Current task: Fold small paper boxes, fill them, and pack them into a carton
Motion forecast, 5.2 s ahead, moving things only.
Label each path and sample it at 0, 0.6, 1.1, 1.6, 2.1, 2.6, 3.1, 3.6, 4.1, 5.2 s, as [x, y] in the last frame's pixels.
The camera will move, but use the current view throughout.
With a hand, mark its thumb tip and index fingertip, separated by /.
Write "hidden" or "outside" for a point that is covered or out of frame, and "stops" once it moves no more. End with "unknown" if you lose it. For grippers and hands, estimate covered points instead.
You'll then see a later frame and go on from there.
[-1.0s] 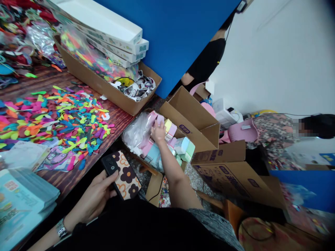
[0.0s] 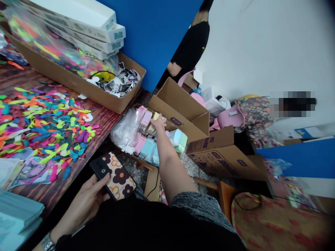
phone with floral case: [114, 176] [111, 176] [112, 176] [110, 174] [111, 175] [114, 177] [115, 177] [114, 181] [111, 182] [105, 178]
bundle of yellow flat paper boxes: [156, 117] [165, 125] [164, 129] stops
bundle of pink flat paper boxes: [140, 114] [140, 114] [140, 114] [136, 111] [137, 110] [160, 123] [157, 127] stops
right hand: [151, 120]/[161, 115] [162, 125]/[170, 121] [150, 112]/[151, 107] [138, 116]/[135, 112] [139, 112]/[135, 111] [166, 119]/[161, 119] [161, 129]/[155, 124] [152, 154]/[158, 144] [152, 152]/[154, 141] [141, 121]/[143, 116]

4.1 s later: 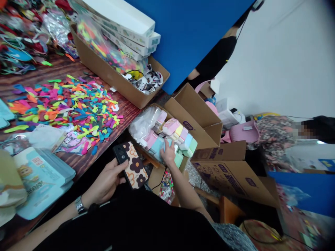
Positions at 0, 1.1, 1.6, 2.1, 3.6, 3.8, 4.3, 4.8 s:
bundle of lilac flat paper boxes: [161, 118] [164, 116] [155, 109] stops
bundle of blue flat paper boxes: [167, 145] hidden hidden hidden [159, 115] stops
white power bank: hidden hidden [171, 151] [171, 151] [171, 151] [171, 151] [172, 154] [180, 161]
right hand: [162, 150]/[165, 139] [157, 119]/[159, 115] [152, 118]/[156, 108] [165, 133]/[165, 125] [157, 117]/[164, 111] [166, 126]/[166, 120] [169, 155]/[177, 145] [180, 161]/[186, 151]

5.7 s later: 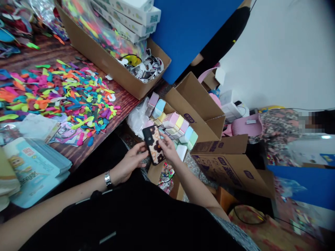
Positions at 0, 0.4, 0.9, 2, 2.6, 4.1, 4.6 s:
phone with floral case: [154, 144] [164, 145] hidden hidden hidden [156, 156] [156, 156]
left hand: [151, 151]/[149, 144] [133, 150]/[133, 147] outside/[5, 192] unknown
right hand: [159, 140]/[158, 132] [164, 141]/[162, 138] [79, 133]/[66, 128] outside outside unknown

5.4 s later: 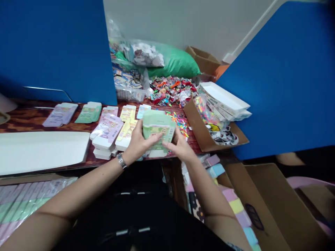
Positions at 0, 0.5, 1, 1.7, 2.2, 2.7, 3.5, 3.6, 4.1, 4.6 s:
thick stack of green flat paper boxes: [158, 131] [168, 145] [170, 136] [165, 130] [160, 133] [85, 80] [52, 104] [52, 105] [75, 108] [84, 109]
thin stack of green flat paper boxes: [89, 113] [89, 113] [89, 113] [89, 113] [89, 113] [88, 113] [86, 113] [86, 114] [100, 92] [105, 93]
left hand: [163, 135]/[154, 121] [171, 151]/[162, 135] [174, 144]/[164, 131] [164, 132]/[160, 129] [154, 128]/[152, 122] [83, 84]/[84, 82] [44, 102]/[46, 102] [44, 103]/[47, 102] [73, 104]/[74, 105] [84, 106]/[83, 108]
right hand: [162, 144]/[168, 122] [167, 154]/[169, 138] [168, 149]/[173, 132] [163, 144]/[159, 133] [164, 131]/[164, 119] [93, 82]/[95, 77] [92, 109]/[94, 103] [92, 110]/[93, 102] [113, 87]/[114, 87] [119, 90]/[122, 89]

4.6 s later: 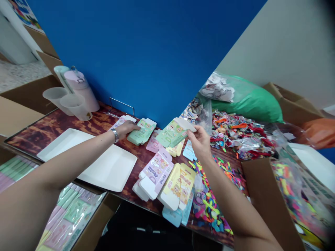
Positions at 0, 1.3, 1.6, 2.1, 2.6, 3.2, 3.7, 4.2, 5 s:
thick stack of green flat paper boxes: [142, 132] [140, 139] [140, 139] [140, 139] [140, 139] [140, 139] [140, 139] [140, 139] hidden
thin stack of green flat paper boxes: [174, 132] [178, 166] [176, 175] [151, 139] [144, 123] [141, 130] [143, 131] [143, 131] hidden
stack of purple flat paper boxes: [156, 172] [156, 172] [156, 172] [156, 172] [156, 172] [156, 172] [156, 172] [152, 180] [144, 165]
left hand: [144, 129]/[141, 128] [176, 180]/[154, 166] [172, 182]/[153, 168] [151, 139]/[146, 137] [138, 123]/[136, 117] [137, 126]/[136, 127] [153, 153]/[152, 144] [151, 171]/[148, 161] [150, 172]/[136, 149]
right hand: [188, 131]/[189, 128] [201, 167]/[184, 165] [197, 170]/[176, 170] [160, 142]/[162, 136] [150, 122]/[152, 121] [148, 131]/[153, 123] [168, 153]/[167, 150] [158, 161]/[161, 157] [160, 176]/[157, 168]

